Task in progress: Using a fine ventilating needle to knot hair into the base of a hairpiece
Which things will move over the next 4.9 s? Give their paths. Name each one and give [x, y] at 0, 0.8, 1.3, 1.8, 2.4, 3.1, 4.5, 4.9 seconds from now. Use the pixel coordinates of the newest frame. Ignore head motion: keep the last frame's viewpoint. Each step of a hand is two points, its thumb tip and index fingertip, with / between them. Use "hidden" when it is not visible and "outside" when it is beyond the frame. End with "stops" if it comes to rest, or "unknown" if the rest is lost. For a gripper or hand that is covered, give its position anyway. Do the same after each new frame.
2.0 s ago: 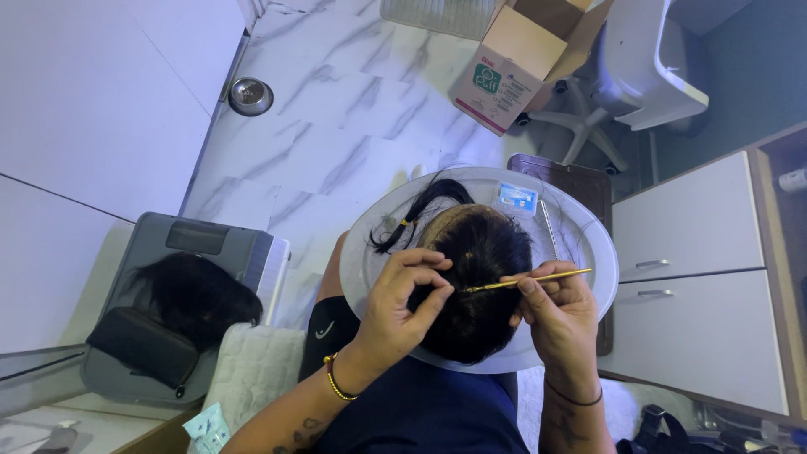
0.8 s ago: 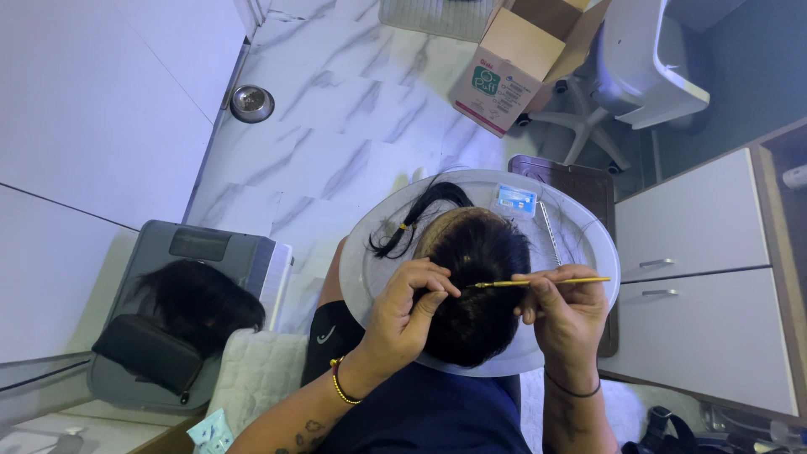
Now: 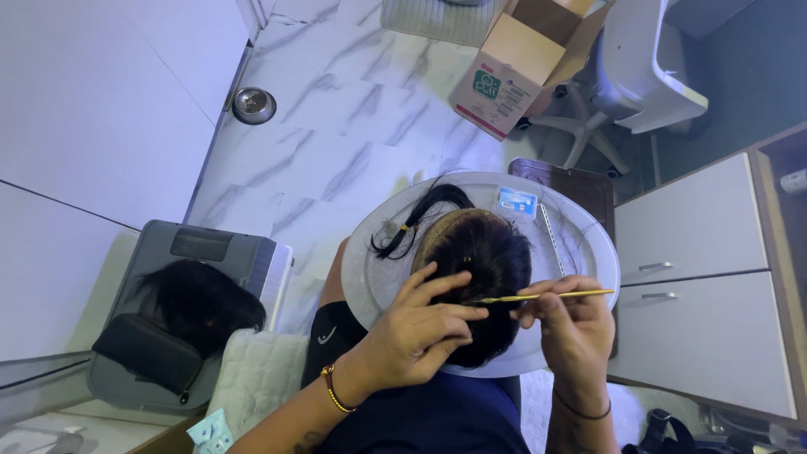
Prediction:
gold ventilating needle: [545, 296] [542, 303] [527, 280] [532, 283] [534, 296] [592, 256] [532, 284] [530, 285]
left hand: [467, 338]/[463, 344] [466, 338]/[464, 343] [463, 333]/[459, 335] [438, 296]/[437, 295] [444, 294]/[446, 295] [444, 311]/[446, 312] [469, 336]/[465, 341] [447, 293]/[444, 291]
right hand: [549, 296]/[557, 293] [534, 305]/[550, 304] [523, 282]/[535, 277] [525, 287]/[539, 282] [528, 298]/[542, 294] [587, 252]/[592, 257] [532, 285]/[540, 281] [528, 288]/[535, 283]

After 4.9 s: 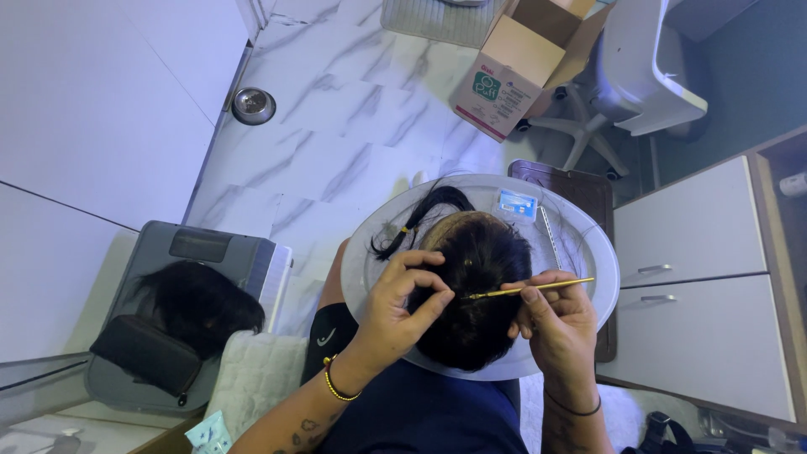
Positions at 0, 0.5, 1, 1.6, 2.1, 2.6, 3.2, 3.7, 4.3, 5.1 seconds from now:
gold ventilating needle: [531, 288] [533, 291] [540, 298] [569, 258] [545, 299] [546, 305] [531, 288] [530, 287] [538, 299] [614, 266]
left hand: [447, 295]/[445, 293] [439, 293]/[441, 297] [446, 292]/[447, 295] [448, 306]/[448, 306] [460, 335]/[456, 336] [459, 334]/[454, 336] [450, 315]/[446, 313] [440, 295]/[440, 297] [449, 296]/[447, 300] [443, 305]/[443, 305]
right hand: [529, 290]/[536, 285] [532, 292]/[540, 288] [539, 299]/[549, 300] [571, 256]/[578, 261] [543, 301]/[558, 297] [539, 306]/[557, 306] [529, 289]/[541, 285] [530, 289]/[542, 285] [534, 300]/[549, 300] [614, 261]/[619, 267]

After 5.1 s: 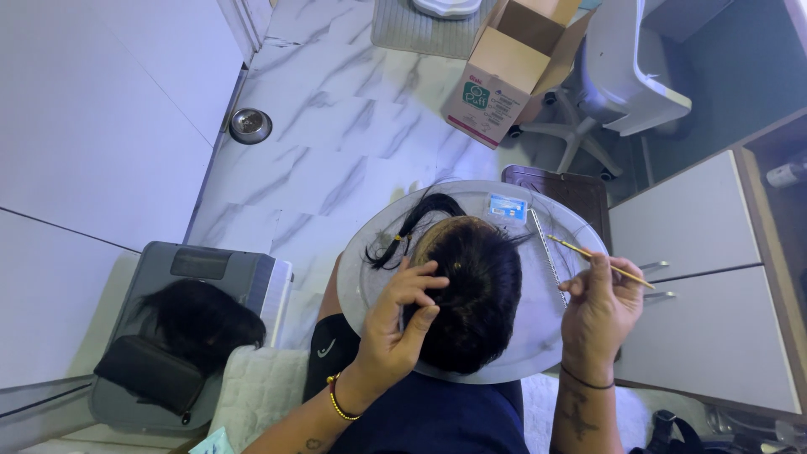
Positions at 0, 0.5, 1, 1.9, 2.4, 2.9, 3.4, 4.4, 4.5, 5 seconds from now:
gold ventilating needle: [600, 261] [532, 284] [535, 300] [524, 285] [519, 289] [519, 287] [528, 297] [533, 295] stops
left hand: [432, 306]/[431, 307] [429, 317]/[427, 318] [455, 345]/[455, 349] [457, 346]/[455, 349] [437, 300]/[437, 298] [427, 292]/[426, 294] [438, 297]/[436, 300] [457, 338]/[457, 343] stops
right hand: [600, 256]/[605, 262] [529, 286]/[541, 294] [530, 300]/[545, 299] [524, 285]/[536, 282] [515, 293]/[529, 285] [517, 291]/[532, 285] [525, 300]/[539, 298] [533, 296]/[544, 292] [530, 297]/[543, 293] [526, 290]/[539, 289]

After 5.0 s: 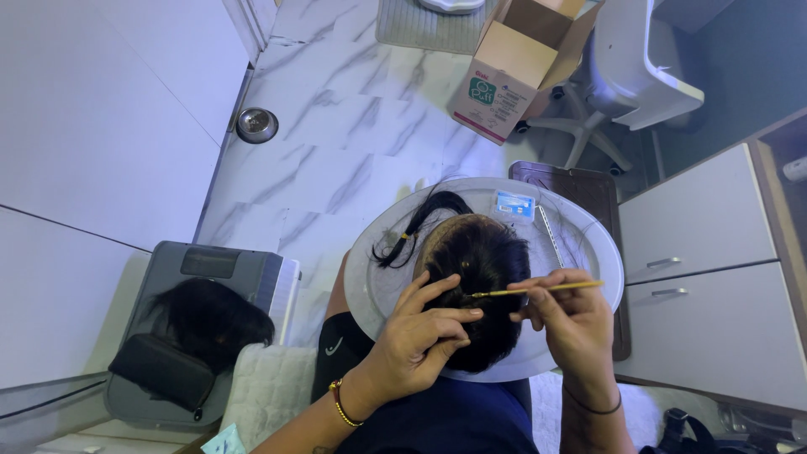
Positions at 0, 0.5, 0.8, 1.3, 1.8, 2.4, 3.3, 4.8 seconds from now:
gold ventilating needle: [536, 289] [523, 281] [524, 283] [533, 279] [536, 292] [589, 254] [539, 292] [536, 279]
left hand: [463, 337]/[462, 340] [452, 321]/[448, 319] [436, 292]/[435, 292] [438, 294]/[440, 300] [437, 292]/[439, 296] [441, 317]/[440, 317] [462, 337]/[463, 343] [441, 293]/[442, 295]
right hand: [533, 288]/[546, 287] [521, 283]/[533, 278] [523, 283]/[534, 279] [536, 280]/[547, 277] [541, 286]/[550, 288] [589, 250]/[596, 255] [537, 294]/[551, 292] [535, 283]/[548, 279]

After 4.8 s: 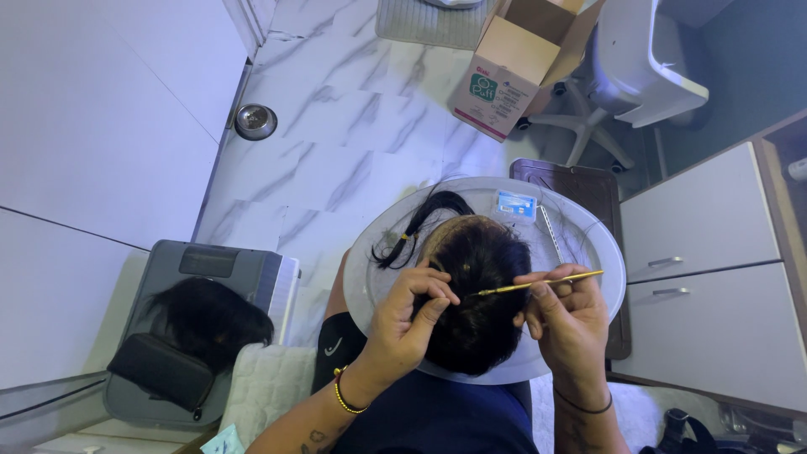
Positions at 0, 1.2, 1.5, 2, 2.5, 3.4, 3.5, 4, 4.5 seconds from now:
gold ventilating needle: [538, 282] [575, 254] [567, 250] [572, 248] [571, 246] [592, 321] [587, 319] [583, 313] [576, 307]
silver metal comb: [552, 237] [552, 237] [552, 237] [564, 259] [564, 245] [526, 319] [518, 315] [547, 319] [536, 310]
left hand: [441, 297]/[443, 300] [445, 326]/[449, 334] [440, 328]/[449, 336] [446, 332]/[451, 343] [440, 266]/[439, 270] [430, 222]/[430, 223] stops
right hand: [537, 286]/[551, 282] [559, 260]/[571, 255] [549, 260]/[561, 251] [549, 261]/[561, 263] [546, 260]/[562, 254] [562, 316]/[527, 305] [563, 310]/[522, 304] [572, 300]/[518, 296] [561, 297]/[513, 292]

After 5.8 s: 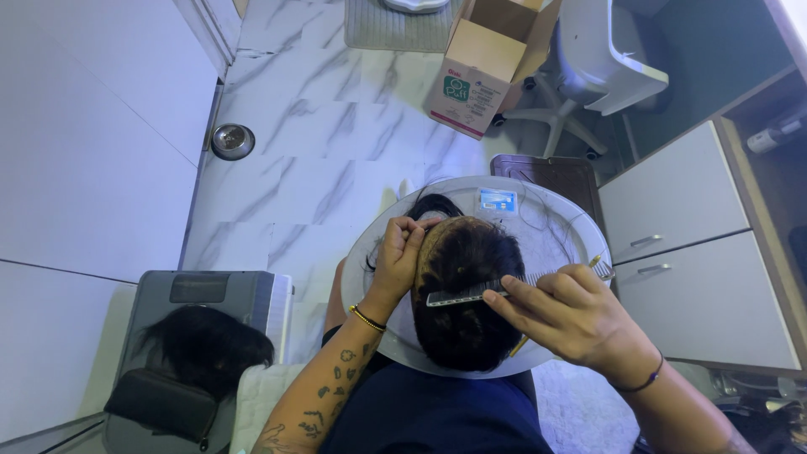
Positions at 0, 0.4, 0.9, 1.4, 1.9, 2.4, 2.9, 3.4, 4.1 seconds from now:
gold ventilating needle: [555, 306] [544, 253] [613, 207] [556, 292] [533, 246] [584, 241] [553, 259] hidden hidden
silver metal comb: [517, 286] [502, 243] [568, 147] [516, 276] [493, 244] [542, 194] [512, 225] [527, 244] [556, 287]
left hand: [420, 229]/[421, 231] [420, 229]/[421, 232] [419, 227]/[421, 231] [420, 229]/[421, 230] [419, 227]/[421, 231] [420, 229]/[419, 231] [422, 229]/[421, 231] [420, 227]/[420, 227] [389, 271]/[388, 265]
right hand: [519, 295]/[491, 292] [497, 247]/[483, 252] [580, 167]/[568, 164] [518, 288]/[489, 283] [487, 250]/[475, 258] [548, 208]/[543, 199] [533, 219]/[522, 229] [540, 252]/[536, 243] [613, 260]/[604, 246]

